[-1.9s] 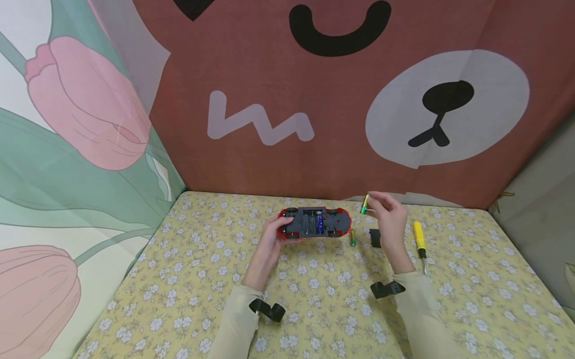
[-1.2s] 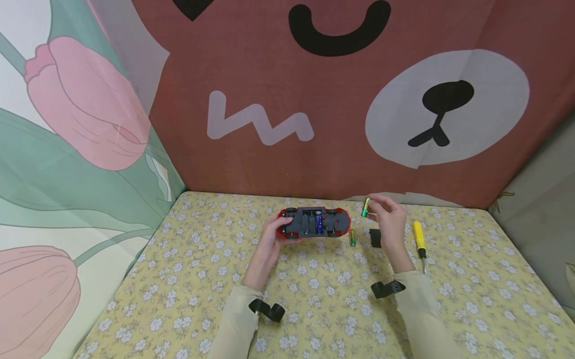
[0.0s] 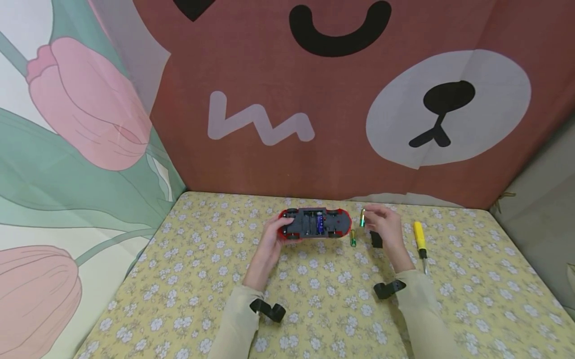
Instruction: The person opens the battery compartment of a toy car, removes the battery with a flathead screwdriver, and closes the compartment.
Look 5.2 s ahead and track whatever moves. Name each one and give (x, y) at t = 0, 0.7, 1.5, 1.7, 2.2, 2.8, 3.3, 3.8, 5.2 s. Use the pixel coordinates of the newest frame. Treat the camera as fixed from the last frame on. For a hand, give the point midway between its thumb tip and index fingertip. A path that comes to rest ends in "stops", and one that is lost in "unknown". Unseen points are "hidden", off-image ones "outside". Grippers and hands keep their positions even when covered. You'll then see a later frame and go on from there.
green and gold battery: (362, 217) (361, 228) (360, 234) (359, 236) stops
right hand: (368, 209) (365, 219) (363, 225) (362, 227) (362, 229) (361, 231) (360, 232) (361, 231) (355, 208)

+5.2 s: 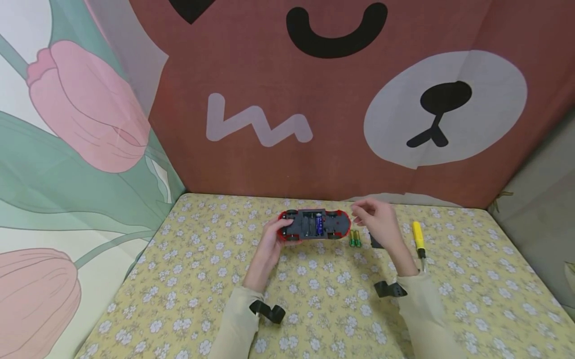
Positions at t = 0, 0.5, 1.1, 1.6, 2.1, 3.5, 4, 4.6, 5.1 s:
blue battery: (319, 225) (320, 226) (322, 227) (323, 227) (324, 230) (328, 233) (326, 234) (326, 234) (336, 221)
right hand: (354, 209) (343, 213) (335, 217) (330, 220) (328, 222) (332, 223) (330, 226) (329, 220) (340, 209)

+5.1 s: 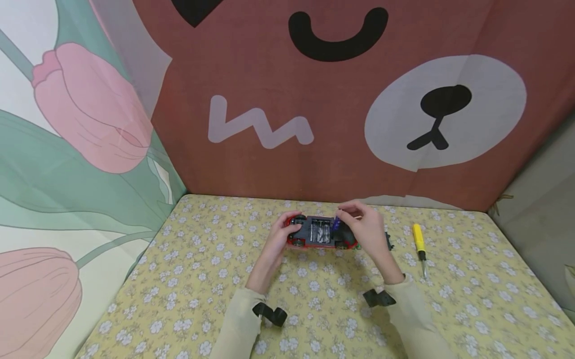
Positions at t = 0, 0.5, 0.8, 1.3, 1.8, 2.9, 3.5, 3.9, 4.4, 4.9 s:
blue battery: (337, 222) (357, 214) (364, 214) (367, 212) (370, 213) (370, 214) (370, 216) (370, 218) (371, 221) (371, 226)
right hand: (340, 210) (360, 202) (365, 200) (370, 200) (372, 200) (373, 201) (375, 204) (374, 207) (375, 210) (374, 214)

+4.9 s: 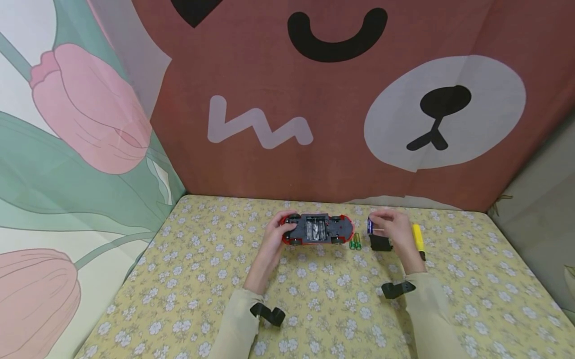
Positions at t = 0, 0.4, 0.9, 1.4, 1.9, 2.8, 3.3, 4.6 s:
blue battery: (370, 226) (368, 230) (367, 237) (365, 241) stops
black battery cover: (380, 242) (380, 242) (380, 242) (380, 242) (380, 242) (380, 242) (381, 241) (382, 227)
right hand: (373, 215) (371, 219) (369, 227) (366, 231) (368, 232) (390, 231) (389, 237) (390, 220)

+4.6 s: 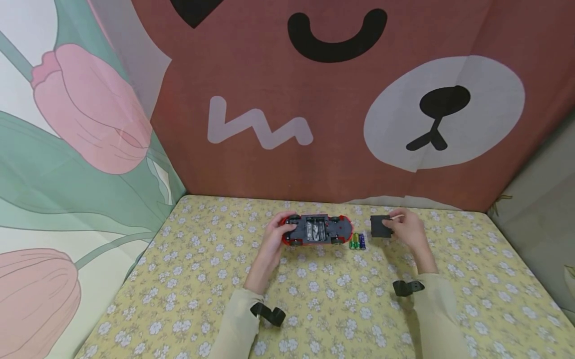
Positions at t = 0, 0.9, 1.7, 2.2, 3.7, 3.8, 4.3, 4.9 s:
black battery cover: (381, 226) (374, 207) (344, 217) (329, 228) (323, 233) (323, 233) (320, 228) (318, 227)
right hand: (389, 220) (385, 200) (353, 208) (337, 218) (331, 225) (331, 225) (340, 215) (336, 219)

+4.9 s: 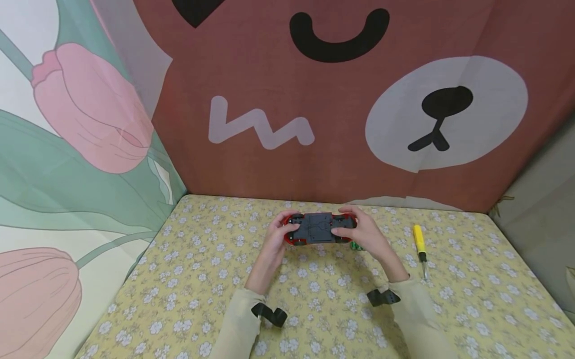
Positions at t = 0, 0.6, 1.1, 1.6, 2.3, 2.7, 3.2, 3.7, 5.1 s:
red toy car: (319, 228) (319, 228) (319, 228) (322, 223) (328, 219) (329, 222) (321, 217) (317, 217) (318, 242)
black battery cover: (320, 227) (320, 227) (319, 227) (322, 222) (329, 222) (331, 228) hidden hidden hidden
left hand: (302, 218) (302, 218) (302, 218) (299, 213) (314, 208) (321, 218) (316, 211) (314, 210) (317, 233)
right hand: (337, 219) (336, 221) (338, 218) (340, 214) (348, 207) (347, 208) (342, 205) (331, 209) (326, 234)

